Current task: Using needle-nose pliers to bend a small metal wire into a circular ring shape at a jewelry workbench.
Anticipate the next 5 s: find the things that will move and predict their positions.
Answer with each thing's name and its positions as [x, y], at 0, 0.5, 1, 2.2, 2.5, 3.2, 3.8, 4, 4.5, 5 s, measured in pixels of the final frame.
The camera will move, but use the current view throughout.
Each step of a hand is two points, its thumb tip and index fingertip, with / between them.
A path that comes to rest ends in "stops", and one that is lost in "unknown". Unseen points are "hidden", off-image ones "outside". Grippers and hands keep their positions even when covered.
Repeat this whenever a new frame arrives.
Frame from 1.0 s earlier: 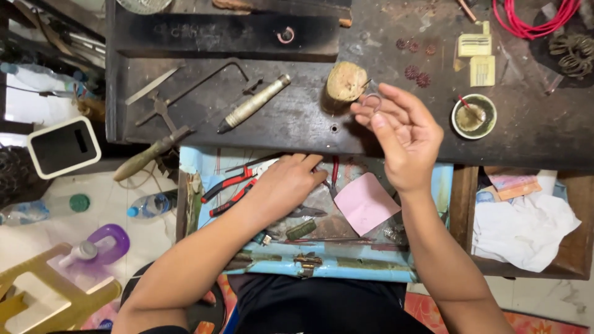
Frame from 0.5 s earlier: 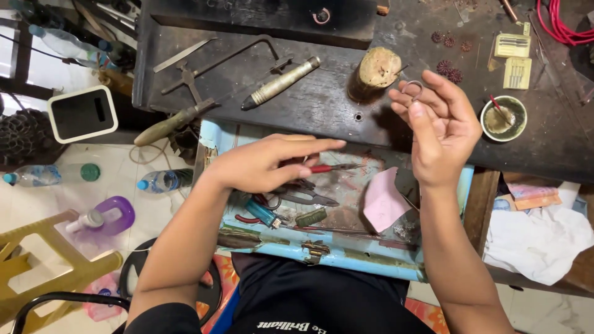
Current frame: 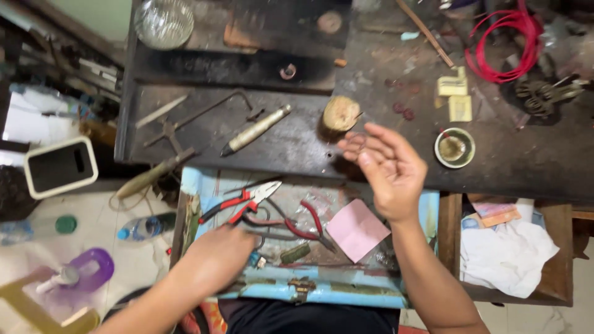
small copper wire ring: [356, 144] [351, 149] [350, 146] [342, 166] [336, 173] [334, 191] [338, 199] [338, 198] [338, 197] [335, 191]
small dark pliers with red grips: [242, 259] [246, 262] [249, 263] [319, 171] [313, 171] [310, 189] [313, 195] [314, 195] [315, 195] [313, 189]
teal lighter: [254, 259] [254, 259] [258, 256] [262, 249] stops
left hand: [237, 251]/[245, 253] [212, 271]/[247, 245] [252, 275]/[263, 246] [331, 178]/[336, 187] [325, 179]/[335, 185] [326, 195]/[335, 194] [326, 203]/[340, 196] [328, 202]/[337, 200] [327, 202]/[338, 192] [328, 195]/[339, 195]
right hand: [361, 155]/[367, 127] [358, 161]/[362, 133] [357, 161]/[361, 132] [343, 174]/[344, 156] [341, 179]/[337, 165] [335, 195]/[342, 185] [339, 200]/[343, 194] [340, 200]/[344, 196] [341, 199]/[345, 194] [348, 198]/[345, 187]

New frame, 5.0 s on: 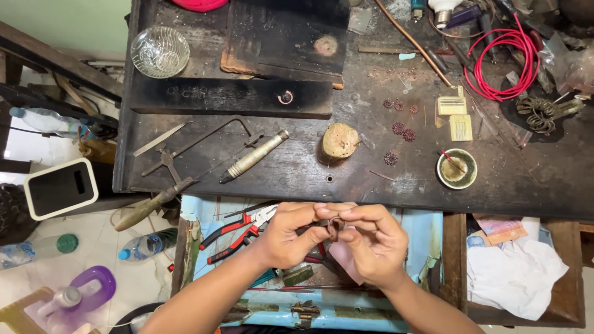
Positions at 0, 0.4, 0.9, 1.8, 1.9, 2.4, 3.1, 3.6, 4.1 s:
small copper wire ring: [335, 225] [348, 213] [333, 214] [330, 230] [329, 230] [335, 218] [342, 165] stops
small dark pliers with red grips: [313, 226] [316, 219] [314, 219] [306, 229] [305, 229] [312, 219] [323, 169] stops
left hand: [328, 231]/[339, 227] [324, 225]/[324, 224] [323, 223]/[326, 217] [319, 235]/[326, 224] [319, 233]/[328, 222] [325, 222]/[333, 219] [336, 170]/[327, 193] stops
right hand: [349, 235]/[346, 221] [354, 221]/[365, 212] [327, 226]/[340, 213] [323, 240]/[337, 221] [323, 238]/[337, 221] [329, 232]/[347, 211] [337, 179]/[350, 165] [338, 175]/[349, 163] [340, 174]/[349, 162]

